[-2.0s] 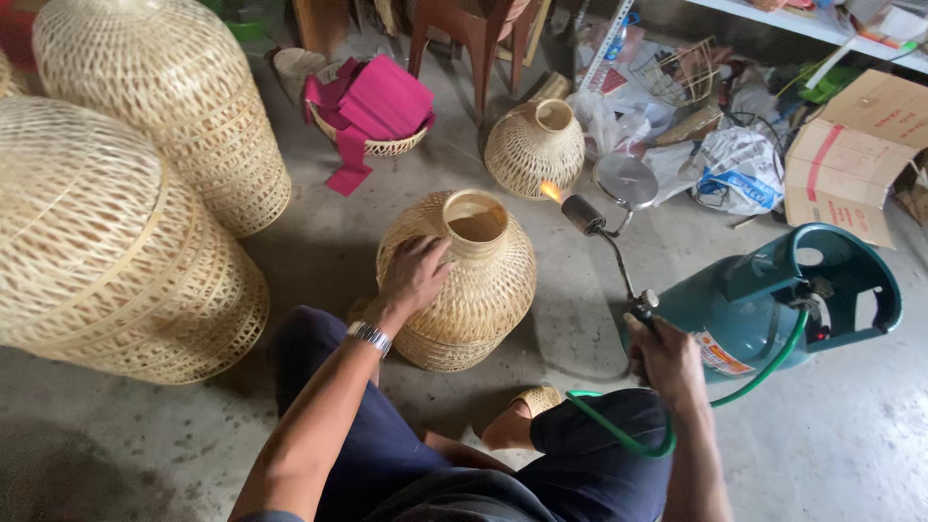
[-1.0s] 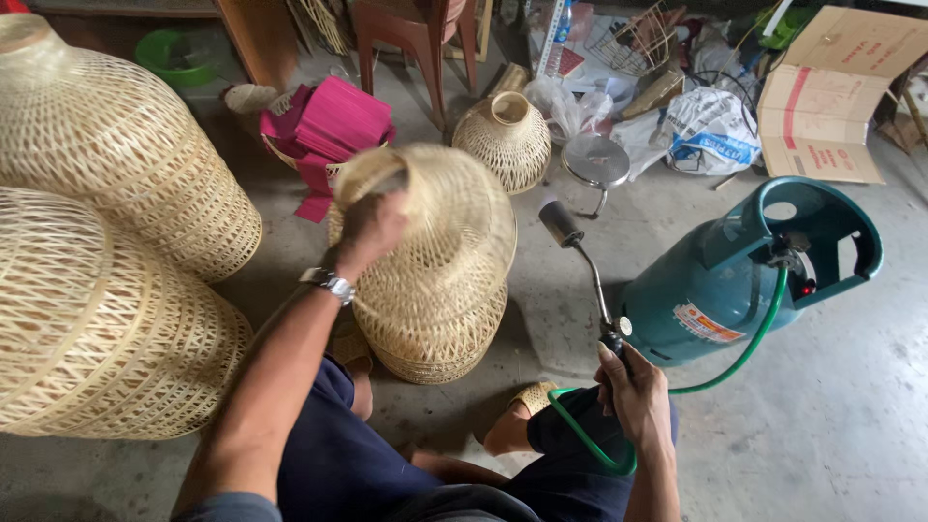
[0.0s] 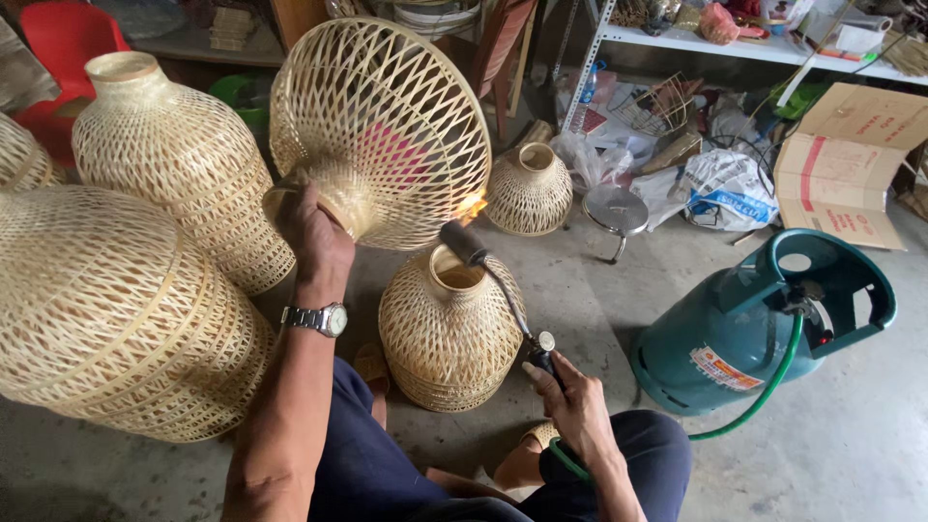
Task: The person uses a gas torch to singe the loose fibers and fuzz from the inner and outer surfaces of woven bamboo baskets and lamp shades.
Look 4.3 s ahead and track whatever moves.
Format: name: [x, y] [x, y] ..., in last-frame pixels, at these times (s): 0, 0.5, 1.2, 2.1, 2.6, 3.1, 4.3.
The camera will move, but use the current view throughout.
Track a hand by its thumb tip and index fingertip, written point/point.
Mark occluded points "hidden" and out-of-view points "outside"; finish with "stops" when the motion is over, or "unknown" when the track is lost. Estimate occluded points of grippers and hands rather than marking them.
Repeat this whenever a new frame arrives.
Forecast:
woven bamboo lamp shade: [377, 138] [379, 138] [380, 126] [393, 116] [378, 136] [377, 127] [385, 113]
gas torch with green hose: [508, 300] [531, 289] [509, 298] [517, 284] [551, 288] [545, 286] [545, 265]
left hand: [307, 176]/[298, 165] [286, 173]/[291, 164] [290, 173]/[292, 164] [350, 194]/[358, 203] [305, 200]/[307, 187] [312, 206]/[306, 198] [357, 218]/[358, 239]
right hand: [532, 372]/[535, 355] [541, 350]/[540, 360] [534, 365]/[534, 360] [534, 359]/[533, 351] [564, 357]/[563, 375] [559, 350]/[556, 368] [556, 337]/[552, 354]

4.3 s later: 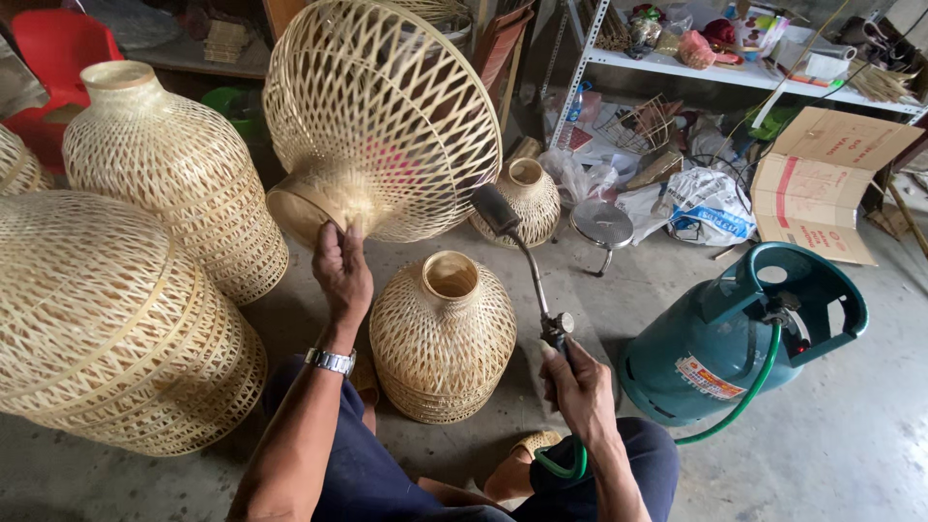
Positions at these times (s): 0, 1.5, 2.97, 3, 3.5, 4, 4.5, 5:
woven bamboo lamp shade: [380, 128] [435, 205] [363, 106] [363, 104] [365, 102] [364, 102] [358, 106] [365, 113]
gas torch with green hose: [534, 276] [592, 140] [511, 263] [500, 267] [534, 243] [516, 249] [570, 232] [515, 233]
left hand: [351, 228]/[351, 250] [390, 330]/[391, 324] [329, 207]/[330, 198] [330, 207]/[333, 199] [347, 222]/[362, 233] [347, 226]/[344, 225] [339, 226]/[334, 223] [345, 228]/[348, 213]
right hand: [545, 345]/[541, 362] [578, 207]/[579, 214] [531, 342]/[533, 346] [531, 343]/[531, 347] [550, 332]/[549, 336] [555, 325]/[557, 334] [584, 302]/[588, 321] [557, 311]/[554, 295]

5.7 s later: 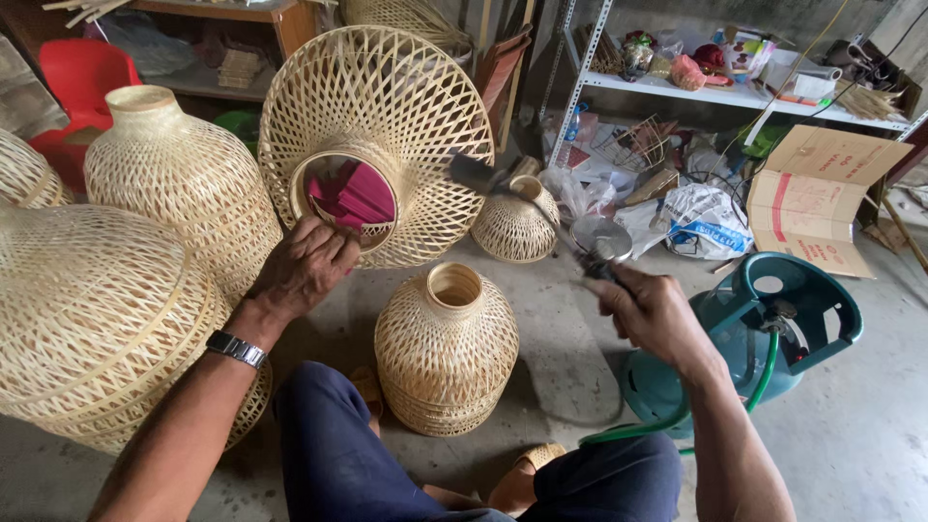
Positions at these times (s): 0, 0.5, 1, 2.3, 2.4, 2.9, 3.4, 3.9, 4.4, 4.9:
woven bamboo lamp shade: [377, 145] [442, 200] [475, 248] [345, 123] [346, 122] [367, 121] [375, 178] [384, 251] [392, 302] [385, 264]
gas torch with green hose: [548, 220] [603, 148] [577, 146] [505, 245] [504, 248] [485, 244] [558, 229] [625, 231] [605, 238] [599, 264]
left hand: [348, 250]/[348, 240] [366, 312]/[382, 291] [407, 361]/[410, 330] [317, 221]/[323, 238] [321, 223]/[328, 249] [347, 235]/[347, 227] [320, 243]/[327, 230] [257, 213]/[270, 202] [288, 256]/[291, 264] [308, 269]/[314, 271]
right hand: [596, 283]/[604, 302] [603, 218]/[606, 231] [576, 201]/[575, 211] [534, 327]/[539, 323] [537, 320]/[543, 320] [527, 318]/[537, 315] [607, 296]/[619, 294] [686, 301]/[696, 328] [657, 295]/[666, 323] [641, 313]/[654, 334]

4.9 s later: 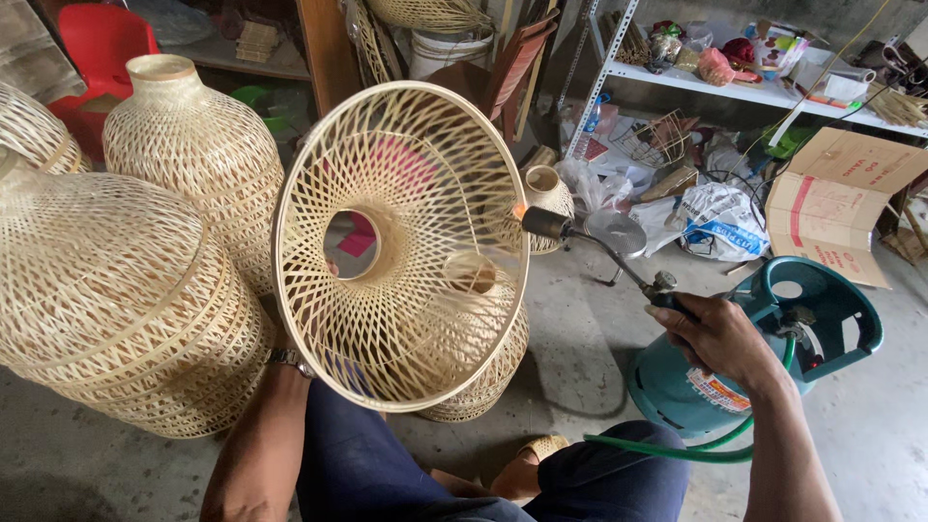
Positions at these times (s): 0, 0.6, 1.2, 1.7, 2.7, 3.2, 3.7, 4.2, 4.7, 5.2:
woven bamboo lamp shade: [399, 246] [379, 198] [409, 226] [448, 268] [437, 298] [507, 339] [516, 320] [472, 238] [452, 218] [426, 165]
gas torch with green hose: [616, 258] [591, 327] [562, 293] [505, 244] [620, 232] [610, 226] [648, 208] [552, 250] [578, 240] [553, 316]
left hand: [322, 247]/[328, 250] [277, 232]/[288, 222] [311, 243]/[321, 237] [369, 301]/[379, 298] [370, 330]/[400, 309] [369, 318]/[389, 305] [391, 328]/[384, 298] [359, 258]/[339, 221] [342, 257]/[321, 218] [308, 219]/[282, 180]
right hand: [657, 309]/[669, 331] [634, 367]/[644, 385] [596, 335]/[599, 347] [549, 296]/[549, 293] [589, 301]/[592, 311] [623, 296]/[638, 299] [650, 288]/[659, 284] [584, 322]/[600, 318] [583, 308]/[602, 312] [578, 379]/[589, 357]

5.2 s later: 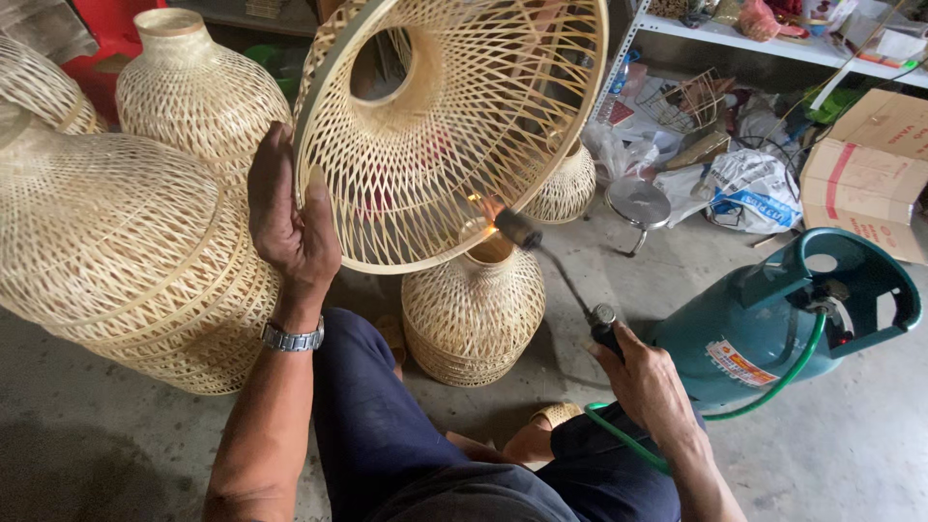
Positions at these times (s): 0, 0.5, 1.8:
woven bamboo lamp shade: [442, 123] [498, 138] [516, 174]
gas torch with green hose: [571, 287] [525, 284] [535, 208]
left hand: [317, 181]/[288, 138] [314, 170]/[294, 141] [331, 192]/[329, 173]
right hand: [596, 352]/[608, 330] [555, 337]/[564, 310] [548, 293]/[553, 306]

